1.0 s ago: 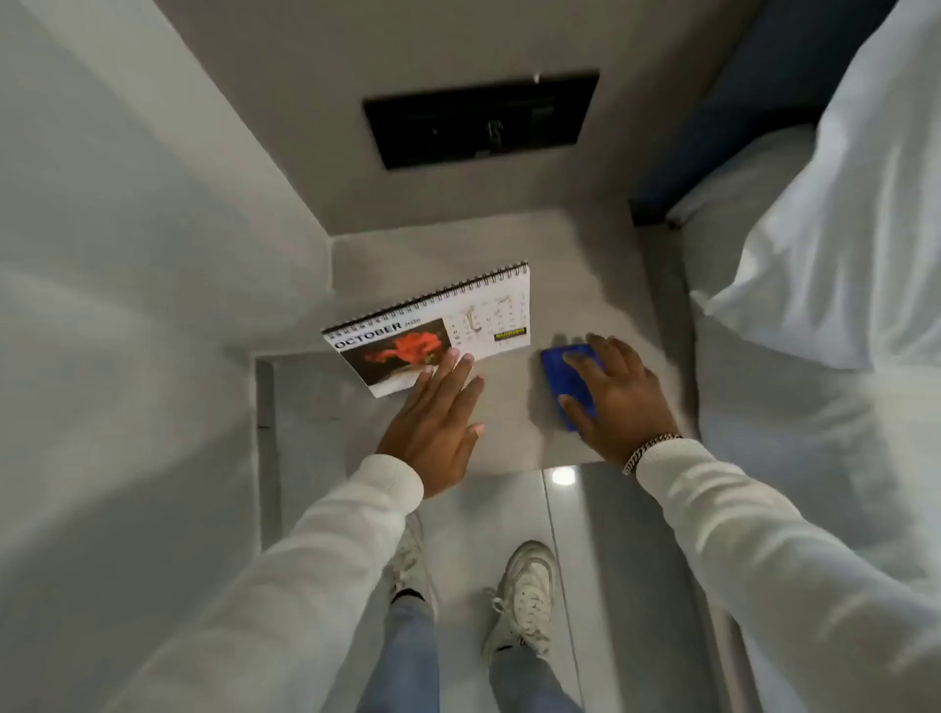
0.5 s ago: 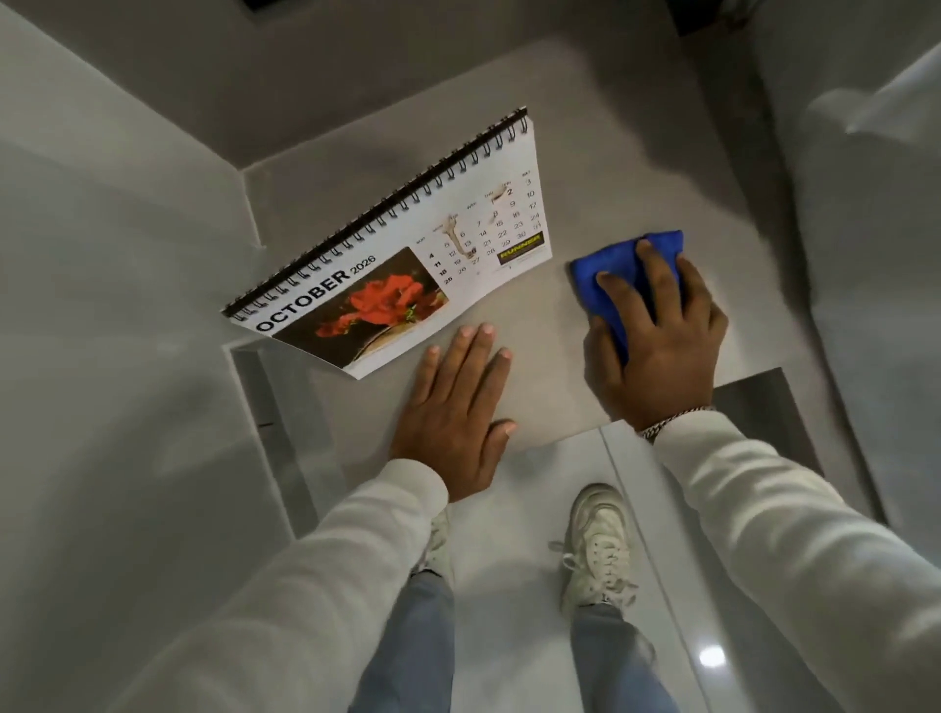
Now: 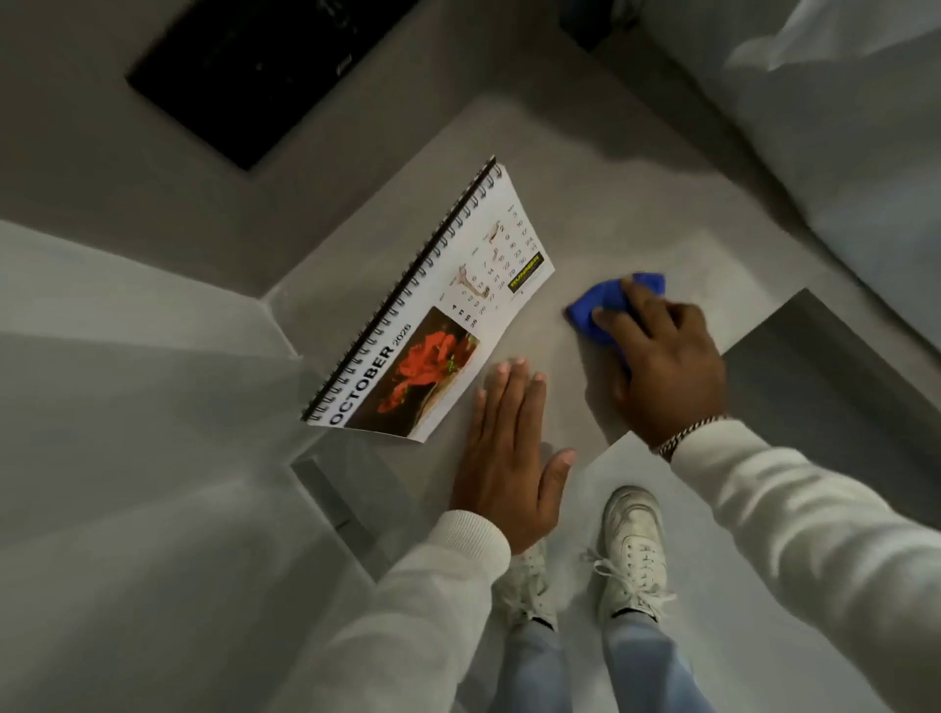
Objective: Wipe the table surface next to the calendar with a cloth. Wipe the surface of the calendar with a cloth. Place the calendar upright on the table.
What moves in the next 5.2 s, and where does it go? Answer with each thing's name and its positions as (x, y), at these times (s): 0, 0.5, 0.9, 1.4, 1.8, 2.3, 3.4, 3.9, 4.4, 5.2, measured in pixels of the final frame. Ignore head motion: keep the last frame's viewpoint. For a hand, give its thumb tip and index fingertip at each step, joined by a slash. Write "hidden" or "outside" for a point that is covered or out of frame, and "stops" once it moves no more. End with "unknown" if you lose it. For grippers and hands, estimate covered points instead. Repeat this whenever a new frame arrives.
spiral desk calendar: (438, 312) (438, 312) (449, 315) (452, 315) (452, 311) (457, 306) (454, 306) (455, 306) (445, 300) (446, 313)
blue cloth: (613, 306) (547, 359) (496, 328) (517, 301) (524, 276) (471, 333) (480, 336) (493, 322) (518, 265) (649, 254)
left hand: (567, 444)/(536, 378) (458, 334)/(409, 203) (457, 342)/(430, 219) (461, 336)/(435, 216) (459, 333)/(435, 217) (463, 337)/(437, 219) (460, 335)/(434, 218) (462, 333)/(439, 213) (458, 336)/(438, 218) (475, 323)/(397, 240)
right hand: (623, 346)/(611, 311) (539, 385)/(555, 331) (482, 350)/(508, 309) (502, 319)/(532, 285) (509, 291)/(546, 255) (453, 354)/(487, 310) (457, 358)/(500, 309) (473, 338)/(519, 297) (503, 275)/(547, 239) (616, 316)/(626, 238)

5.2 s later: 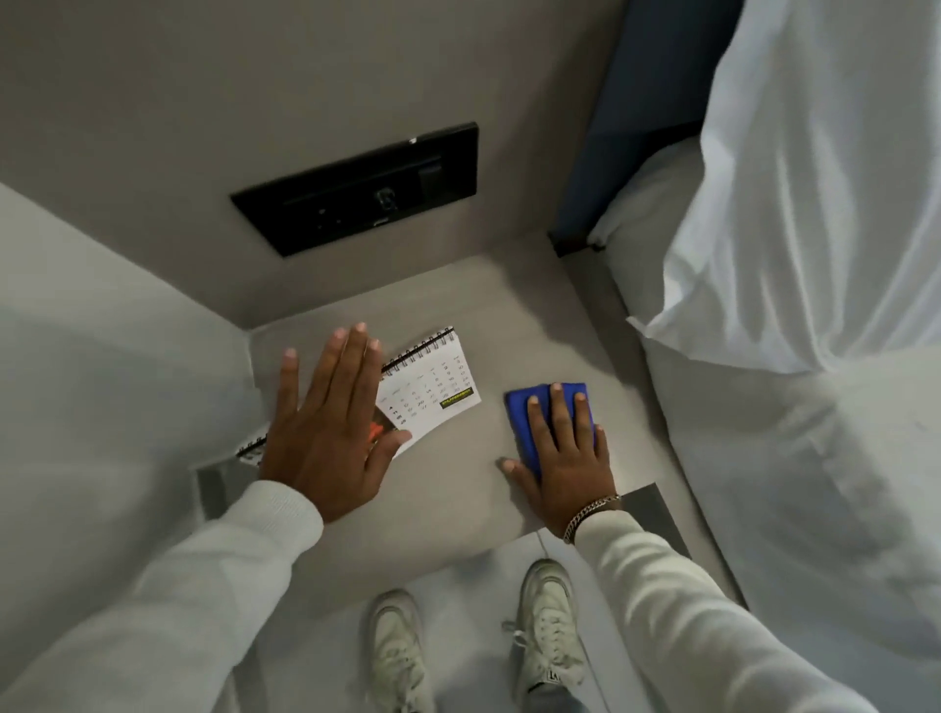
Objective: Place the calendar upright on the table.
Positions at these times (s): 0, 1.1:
spiral desk calendar: (379, 412) (348, 332)
blue cloth: (547, 420) (513, 452)
left hand: (398, 427)/(366, 347) (204, 314)/(230, 299)
right hand: (509, 457)/(538, 401) (422, 318)/(428, 263)

